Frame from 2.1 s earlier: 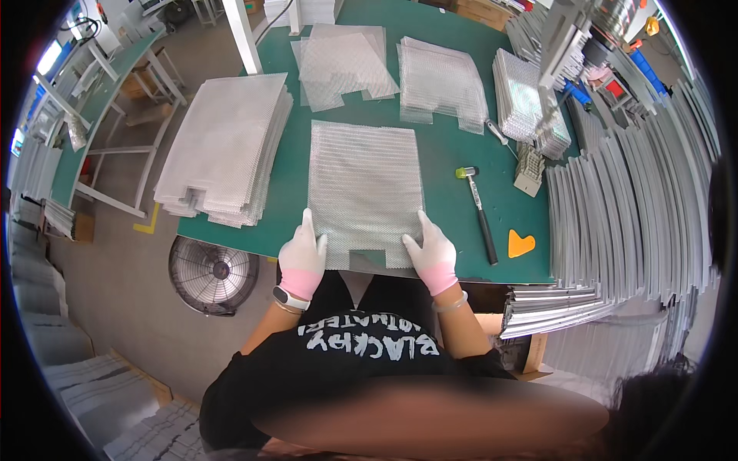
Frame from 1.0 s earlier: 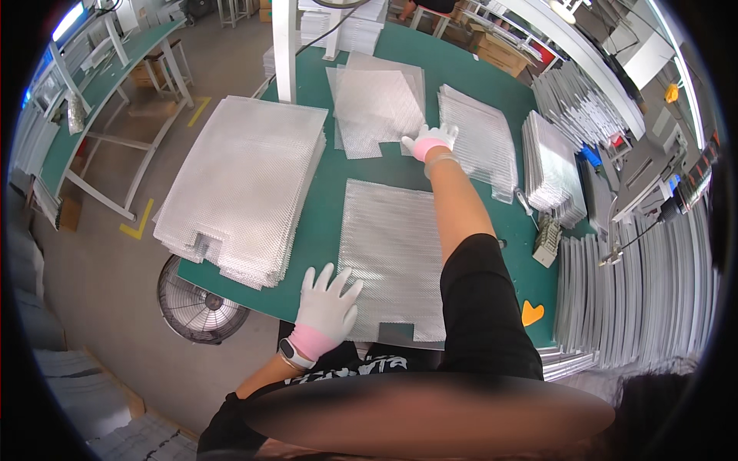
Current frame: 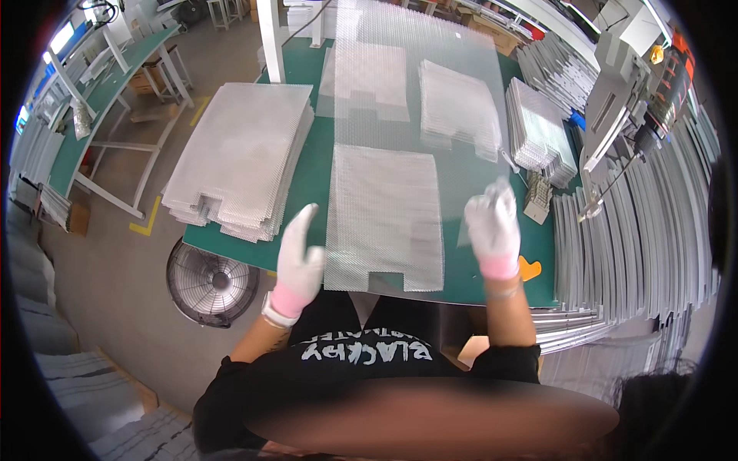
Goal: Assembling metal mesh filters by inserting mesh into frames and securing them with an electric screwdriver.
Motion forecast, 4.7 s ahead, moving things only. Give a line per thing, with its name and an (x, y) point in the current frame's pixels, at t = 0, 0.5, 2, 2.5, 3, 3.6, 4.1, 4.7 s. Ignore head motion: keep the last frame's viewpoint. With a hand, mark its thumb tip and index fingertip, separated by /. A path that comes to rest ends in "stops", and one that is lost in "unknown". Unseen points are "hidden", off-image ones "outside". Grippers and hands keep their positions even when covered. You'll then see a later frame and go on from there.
fine notched mesh sheet: (415, 121) (395, 202) (388, 213) (388, 213) (388, 213) (388, 213) hidden hidden
coarse shiny notched mesh sheet: (539, 123) (539, 123) (539, 123) (538, 119) (488, 101) (405, 197) (389, 210) (388, 213)
left hand: (335, 249)/(308, 206) (347, 255)/(324, 210) (345, 256)/(341, 223) (345, 254)/(340, 221) (365, 256)/(354, 207) (351, 256)/(320, 212) (358, 252)/(341, 213) (356, 254)/(338, 215)
right hand: (497, 202)/(501, 182) (439, 267)/(465, 234) (522, 142)/(537, 144) (547, 126)/(560, 132) (508, 201)/(539, 169) (448, 265)/(485, 227) (428, 254)/(452, 224) (426, 253)/(439, 230)

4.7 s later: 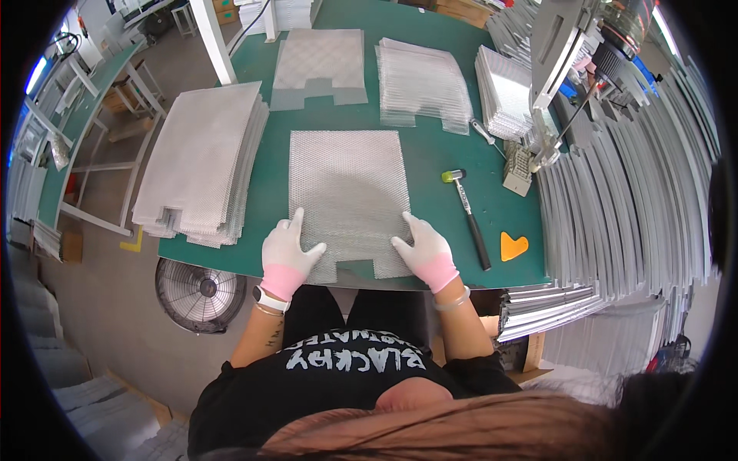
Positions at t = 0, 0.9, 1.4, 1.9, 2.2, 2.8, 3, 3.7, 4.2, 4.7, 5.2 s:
coarse shiny notched mesh sheet: (348, 202) (350, 221) (350, 221) (350, 221) (350, 221) (350, 221) (349, 219) (350, 220) (350, 221) (352, 221) (359, 219)
olive-grey plastic latch: hidden (514, 194) (378, 318) (351, 324) (353, 320) (359, 304) (359, 302) (357, 304) (358, 303) (359, 303) (363, 297)
left hand: (322, 247)/(299, 210) (306, 324)/(304, 300) (321, 332)/(327, 336) (221, 422)/(214, 426) (251, 407)/(249, 414) (323, 298)/(334, 303) (328, 294)/(340, 297) (349, 298)/(356, 304) (346, 318)/(358, 309) (354, 301)/(365, 298) (352, 343)/(361, 336)
right hand: (396, 238)/(408, 212) (508, 203)/(523, 193) (396, 320)/(393, 309) (356, 330)/(355, 323) (357, 327)/(356, 320) (368, 304)/(356, 298) (367, 302)/(358, 297) (384, 292)/(382, 297) (388, 287)/(383, 298) (390, 287)/(384, 297) (364, 305)/(354, 301)

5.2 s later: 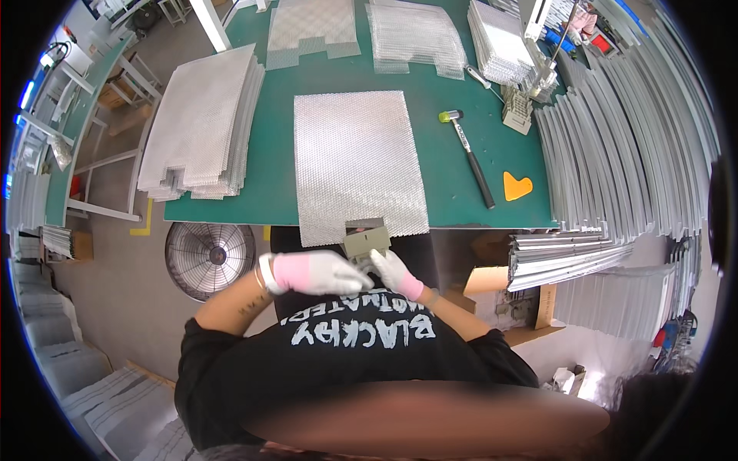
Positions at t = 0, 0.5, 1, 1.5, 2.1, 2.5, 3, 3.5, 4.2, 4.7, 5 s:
coarse shiny notched mesh sheet: (359, 165) (363, 183) (362, 186) (355, 163) (346, 157) (346, 157) (346, 157) (346, 157) (336, 128) (334, 121) (316, 135)
olive-grey plastic latch: (367, 242) (401, 254) (403, 255) (365, 221) (355, 215) (355, 215) (355, 215) (355, 215) (331, 177) (331, 160) (324, 176)
bendable aluminium frame strip: hidden hidden hidden hidden (559, 249) (456, 239) (428, 321) (428, 280) (410, 273) (414, 275) (417, 264)
left hand: (357, 285)/(366, 280) (396, 229)/(397, 190) (397, 236)/(394, 197) (361, 199)/(370, 167) (391, 278)/(397, 275) (389, 236)/(395, 238) (268, 247)/(301, 256) (308, 271)/(285, 241) (386, 172)/(397, 168) (385, 150)/(392, 150) (382, 178)/(396, 177)
right hand: (368, 251)/(359, 249) (410, 244)/(398, 242) (411, 238)/(401, 238) (450, 249)/(450, 237) (482, 254)/(484, 251) (366, 294)/(377, 287) (618, 265)/(608, 253) (468, 133)/(459, 140) (410, 218)/(410, 191) (404, 219)/(406, 189) (393, 162)/(388, 153)

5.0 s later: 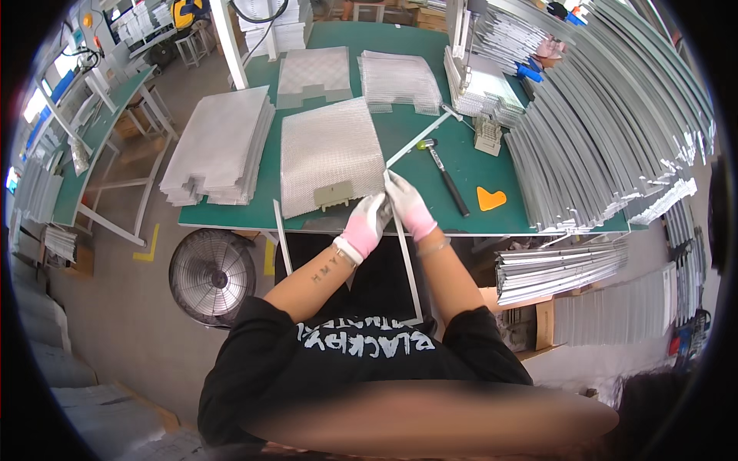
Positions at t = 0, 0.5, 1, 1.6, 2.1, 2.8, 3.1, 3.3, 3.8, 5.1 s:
coarse shiny notched mesh sheet: (331, 154) (343, 149) (350, 135) (331, 121) (345, 6) (382, 7) (370, 9) (374, 12) (374, 14) (364, 143)
olive-grey plastic latch: (333, 194) (344, 186) (358, 184) (336, 205) (345, 125) (372, 110) (362, 110) (364, 113) (364, 118) (355, 193)
bendable aluminium frame strip: (411, 277) (415, 266) (420, 260) (399, 267) (410, 202) (407, 187) (408, 188) (414, 190) (413, 198) (416, 191)
left hand: (381, 198)/(393, 198) (283, 184)/(284, 170) (295, 184)/(297, 177) (255, 217)/(235, 183) (249, 134)/(232, 93) (305, 113)/(305, 96) (299, 116)/(297, 101) (298, 105)/(296, 89) (294, 111)/(294, 94) (304, 167)/(306, 152)
right hand: (391, 184)/(387, 180) (386, 187)/(383, 182) (408, 189)/(403, 172) (397, 212)/(398, 177) (422, 125)/(433, 140) (433, 112)/(449, 132) (427, 110)/(443, 131) (430, 109)/(442, 129) (431, 114)/(447, 139) (431, 172)/(435, 156)

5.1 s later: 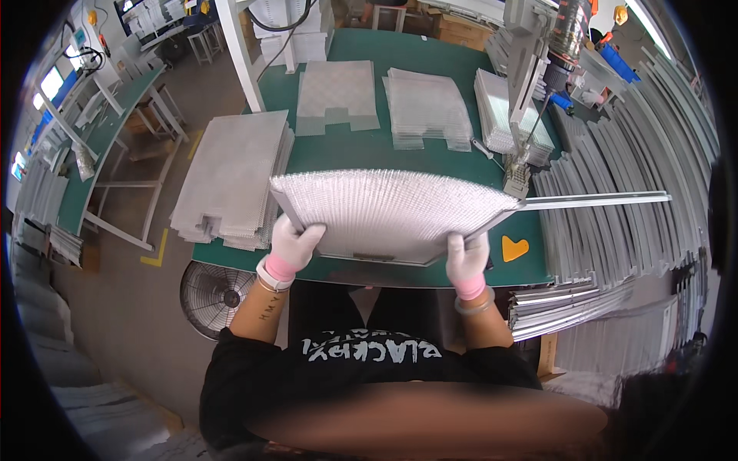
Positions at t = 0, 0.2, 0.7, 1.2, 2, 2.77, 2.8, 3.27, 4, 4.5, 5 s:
coarse shiny notched mesh sheet: (386, 212) (387, 222) (384, 254) (371, 229) (394, 327) (390, 319) (391, 315) (388, 263) (393, 324) (381, 211) (375, 190)
olive-grey plastic latch: (374, 257) (373, 257) (371, 257) (369, 257) (383, 260) (380, 259) (381, 259) (370, 239) (372, 260) (369, 247) (366, 244)
bendable aluminium frame strip: (438, 256) (441, 257) (482, 252) (438, 248) (451, 280) (452, 277) (451, 272) (440, 235) (451, 276) (453, 217) (455, 186)
left hand: (317, 226)/(318, 207) (320, 233)/(322, 215) (332, 270)/(341, 251) (279, 224)/(287, 211) (370, 290)/(377, 268) (355, 279)/(364, 269) (341, 274)/(359, 269) (324, 297)/(329, 295) (324, 280)/(331, 264) (309, 209)/(303, 195) (306, 176)/(301, 163)
right hand: (455, 232)/(459, 214) (454, 238)/(457, 222) (417, 269)/(412, 248) (469, 222)/(462, 216) (489, 354)/(487, 339) (478, 344)/(496, 328) (477, 337)/(497, 322) (489, 246)/(481, 246) (484, 346)/(483, 328) (409, 239)/(481, 208) (412, 221)/(450, 185)

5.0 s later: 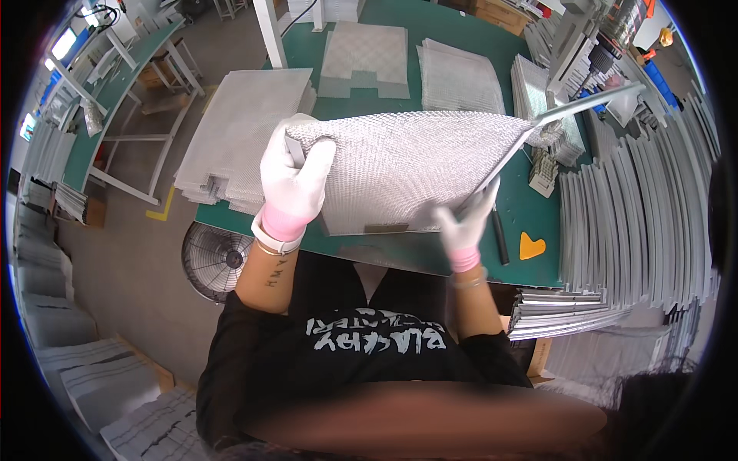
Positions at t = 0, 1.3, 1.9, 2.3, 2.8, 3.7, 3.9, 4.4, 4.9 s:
coarse shiny notched mesh sheet: (404, 168) (399, 182) (399, 206) (402, 201) (413, 209) (415, 208) (414, 215) (397, 221) (379, 221)
olive-grey plastic latch: (386, 228) (385, 229) (387, 225) (390, 235) (406, 241) (399, 254) (396, 257) (388, 260) (376, 263)
bendable aluminium frame strip: (490, 175) (499, 199) (524, 198) (521, 194) (540, 204) (499, 224) (499, 229) (421, 180) (379, 165)
left hand: (327, 143)/(321, 128) (334, 205)/(324, 155) (322, 211)/(314, 199) (308, 199)/(304, 182) (305, 194)/(303, 180) (320, 179)/(317, 168) (320, 182)/(319, 169) (330, 179)/(320, 167) (335, 167)/(267, 135)
right hand: (435, 203)/(480, 171) (465, 198)/(482, 177) (528, 206)/(515, 185) (500, 201)/(505, 176) (510, 194)/(508, 187) (515, 193)/(539, 133) (522, 197)/(528, 143) (501, 203)/(462, 176) (447, 192)/(401, 159)

